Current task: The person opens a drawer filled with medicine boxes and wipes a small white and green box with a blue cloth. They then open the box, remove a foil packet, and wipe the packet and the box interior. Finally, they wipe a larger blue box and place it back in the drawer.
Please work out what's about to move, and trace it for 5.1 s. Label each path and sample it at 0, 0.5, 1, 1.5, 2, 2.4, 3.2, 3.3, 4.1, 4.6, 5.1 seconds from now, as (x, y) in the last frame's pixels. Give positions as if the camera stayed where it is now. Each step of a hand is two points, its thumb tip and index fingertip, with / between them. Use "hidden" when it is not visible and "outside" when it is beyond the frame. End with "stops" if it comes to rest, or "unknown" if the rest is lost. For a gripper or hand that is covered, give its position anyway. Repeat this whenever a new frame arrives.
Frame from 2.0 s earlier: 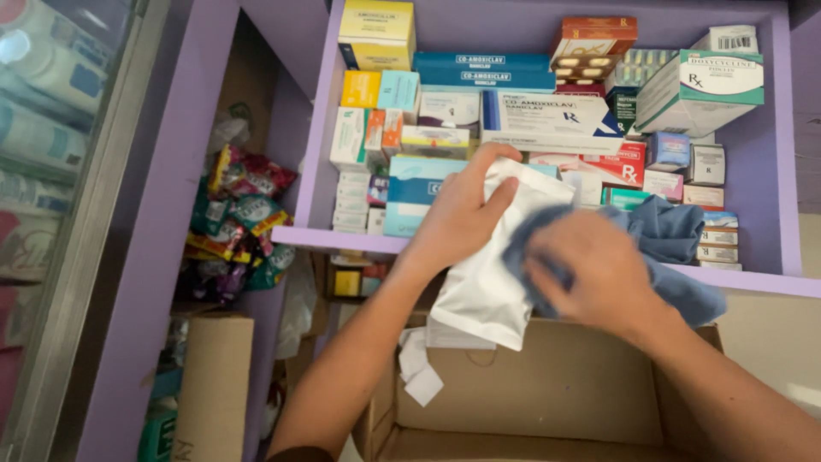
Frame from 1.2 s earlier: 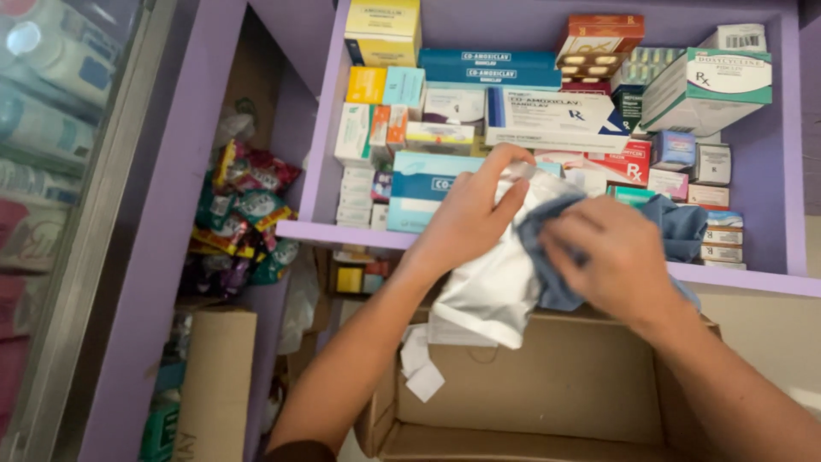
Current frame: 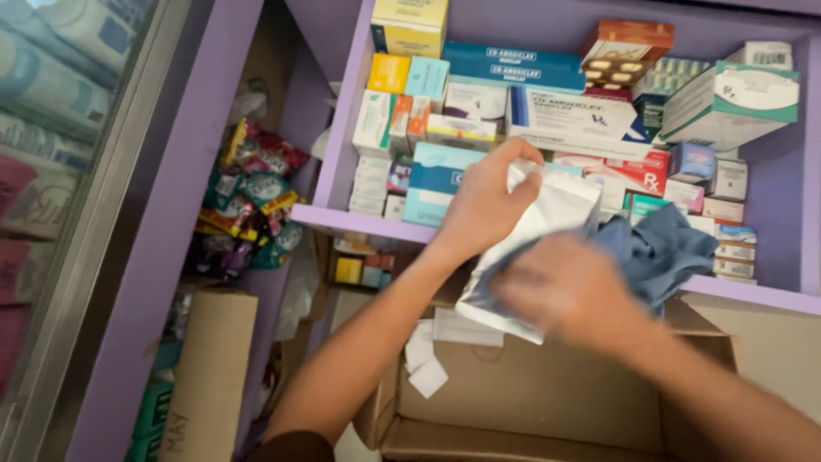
silver foil packet: (532, 250) (533, 253) (532, 252) (534, 249) (526, 257) (534, 254) (517, 251) (515, 253) (535, 201) (545, 239) (520, 190)
blue cloth: (588, 267) (577, 265) (575, 268) (569, 273) (578, 266) (588, 257) (574, 263) (589, 253) (595, 269) (607, 262) (593, 274)
left hand: (538, 175)/(536, 160) (535, 180)/(531, 166) (535, 179)/(530, 167) (537, 181)/(530, 168) (538, 172)/(533, 164) (523, 157)/(529, 161) (532, 156)/(531, 167) (533, 158)/(531, 170) (483, 123)/(502, 132) (530, 150)/(540, 155) (457, 122)/(475, 125)
right hand: (516, 299)/(508, 288) (505, 289)/(501, 276) (505, 289)/(503, 276) (503, 332)/(478, 305) (536, 236)/(535, 218) (548, 206)/(549, 189) (546, 248)/(547, 213) (564, 220)/(570, 192) (561, 226)/(572, 230) (606, 203)/(608, 223) (566, 233)/(585, 247)

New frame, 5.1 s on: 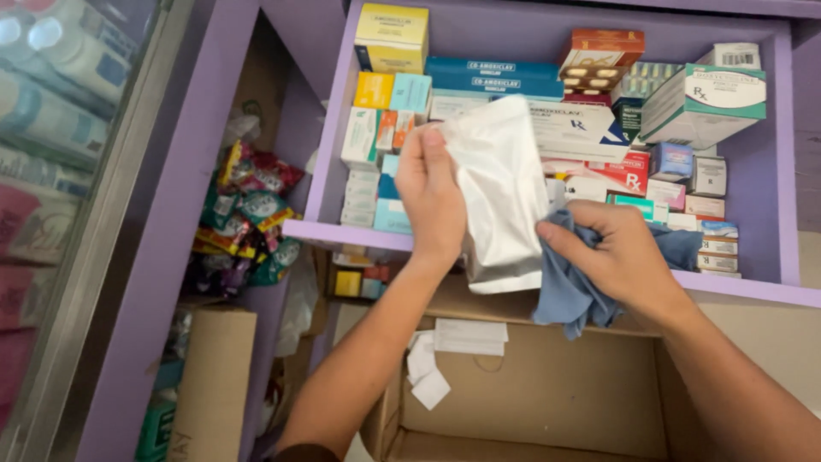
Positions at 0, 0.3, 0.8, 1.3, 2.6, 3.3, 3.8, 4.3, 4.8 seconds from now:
silver foil packet: (498, 195) (515, 201) (538, 235) (503, 187) (527, 243) (490, 186) (527, 222) (515, 205) (526, 172)
blue cloth: (573, 272) (577, 267) (597, 245) (568, 262) (597, 240) (570, 264) (576, 253) (573, 265) (596, 258)
left hand: (432, 134)/(451, 136) (519, 161)/(484, 131) (556, 198)/(529, 151) (503, 150)/(464, 127) (561, 205)/(538, 159) (472, 137)/(437, 117) (539, 177)/(511, 142) (511, 158)/(478, 133) (486, 140)/(420, 121)
right hand: (544, 233)/(565, 246) (558, 220)/(566, 235) (610, 179)/(601, 188) (558, 228)/(563, 218) (607, 188)/(610, 172) (559, 235)/(585, 202) (576, 209)/(608, 181) (560, 229)/(587, 182) (599, 232)/(647, 211)

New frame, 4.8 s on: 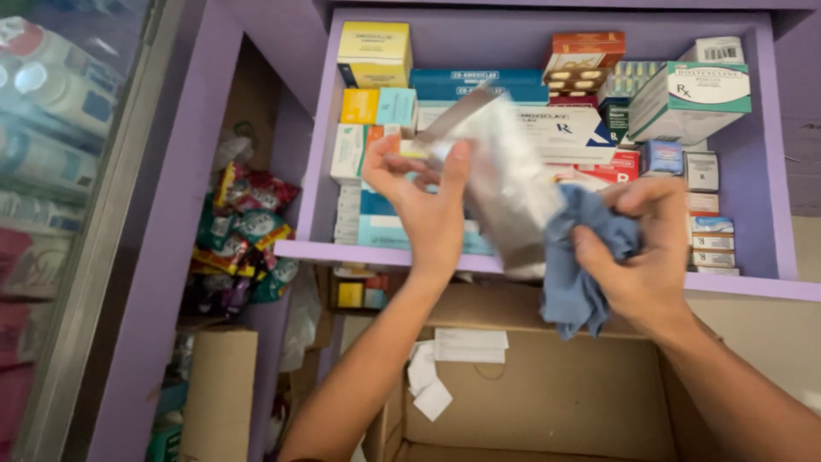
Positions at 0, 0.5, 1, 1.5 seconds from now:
silver foil packet: (503, 180) (521, 180) (523, 275) (566, 177)
blue cloth: (580, 261) (562, 271) (539, 252) (592, 255)
left hand: (461, 151)/(396, 136) (460, 168)/(516, 161) (511, 179)/(535, 178) (543, 217)/(549, 176)
right hand: (580, 235)/(625, 211) (567, 252)/(601, 228) (554, 257)/(555, 220) (610, 168)/(626, 161)

